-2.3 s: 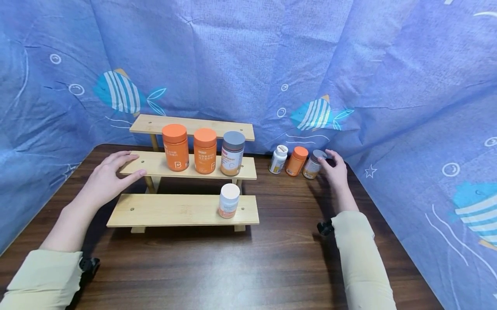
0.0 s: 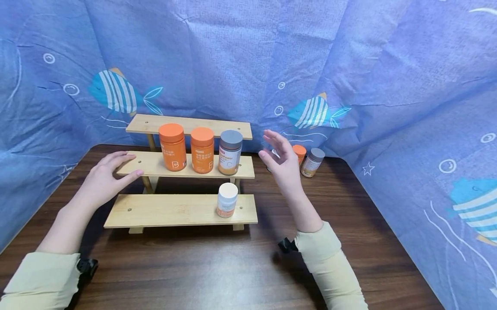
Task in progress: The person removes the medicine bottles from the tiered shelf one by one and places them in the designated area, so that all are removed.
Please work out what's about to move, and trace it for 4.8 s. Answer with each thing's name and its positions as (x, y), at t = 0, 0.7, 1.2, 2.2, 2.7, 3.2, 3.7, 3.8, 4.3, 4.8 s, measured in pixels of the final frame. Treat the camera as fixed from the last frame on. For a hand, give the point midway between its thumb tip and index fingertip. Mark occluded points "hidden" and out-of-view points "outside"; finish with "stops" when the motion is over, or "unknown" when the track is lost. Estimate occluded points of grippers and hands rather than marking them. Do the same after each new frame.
gray-capped medicine bottle: (230, 153) (230, 153) (230, 153) (235, 148) (247, 146) (261, 147) (273, 151) (275, 152) (278, 159) (281, 164)
right hand: (264, 141) (235, 139) (231, 136) (237, 132) (249, 130) (264, 132) (278, 137) (280, 138) (284, 147) (287, 153)

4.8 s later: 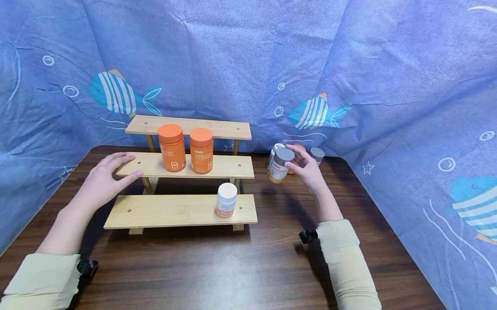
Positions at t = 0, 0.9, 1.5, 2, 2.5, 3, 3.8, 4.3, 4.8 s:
right hand: (286, 154) (283, 164) (283, 163) (285, 162) (289, 160) (290, 155) (281, 144) (269, 136) (252, 130)

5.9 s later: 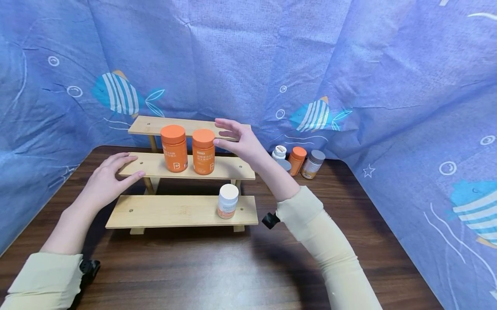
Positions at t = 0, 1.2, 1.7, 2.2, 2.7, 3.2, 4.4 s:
medium orange medicine bottle: (203, 152) (204, 152) (203, 152) (209, 152) (219, 147) (231, 142) (275, 141)
right hand: (213, 130) (199, 135) (199, 135) (205, 133) (216, 129) (231, 122) (278, 121)

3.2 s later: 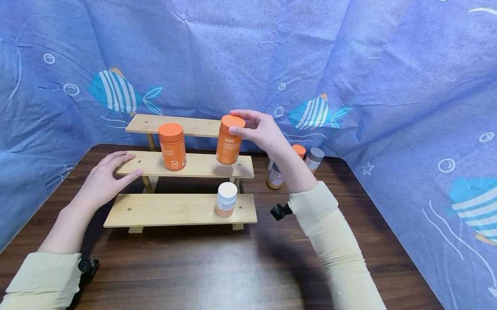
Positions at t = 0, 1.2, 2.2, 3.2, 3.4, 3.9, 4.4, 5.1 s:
medium orange medicine bottle: (230, 140) (274, 139) (300, 148) (300, 165) (300, 168) (299, 173) (295, 175) (295, 176)
right hand: (229, 120) (277, 119) (306, 131) (307, 152) (308, 156) (307, 161) (303, 163) (302, 165)

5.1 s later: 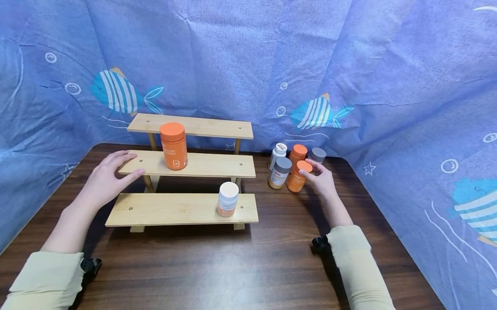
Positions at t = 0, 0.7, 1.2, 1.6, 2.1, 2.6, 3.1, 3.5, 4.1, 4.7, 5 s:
right hand: (304, 165) (308, 158) (309, 149) (305, 141) (298, 127) (280, 115) (256, 107) (234, 108) (199, 118) (175, 124) (170, 124)

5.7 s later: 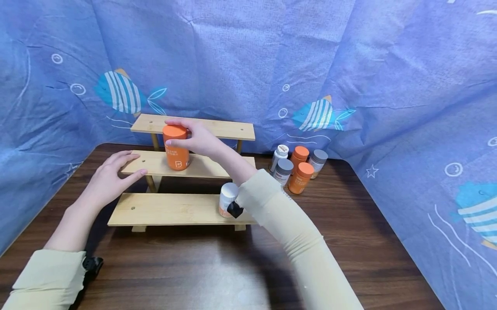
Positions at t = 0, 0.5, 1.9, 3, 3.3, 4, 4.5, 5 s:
large orange medicine bottle: (176, 147) (176, 147) (193, 137) (226, 135) (236, 136) (258, 139) (274, 147) (290, 153)
right hand: (163, 130) (163, 131) (183, 119) (221, 116) (231, 117) (256, 121) (273, 129) (292, 136)

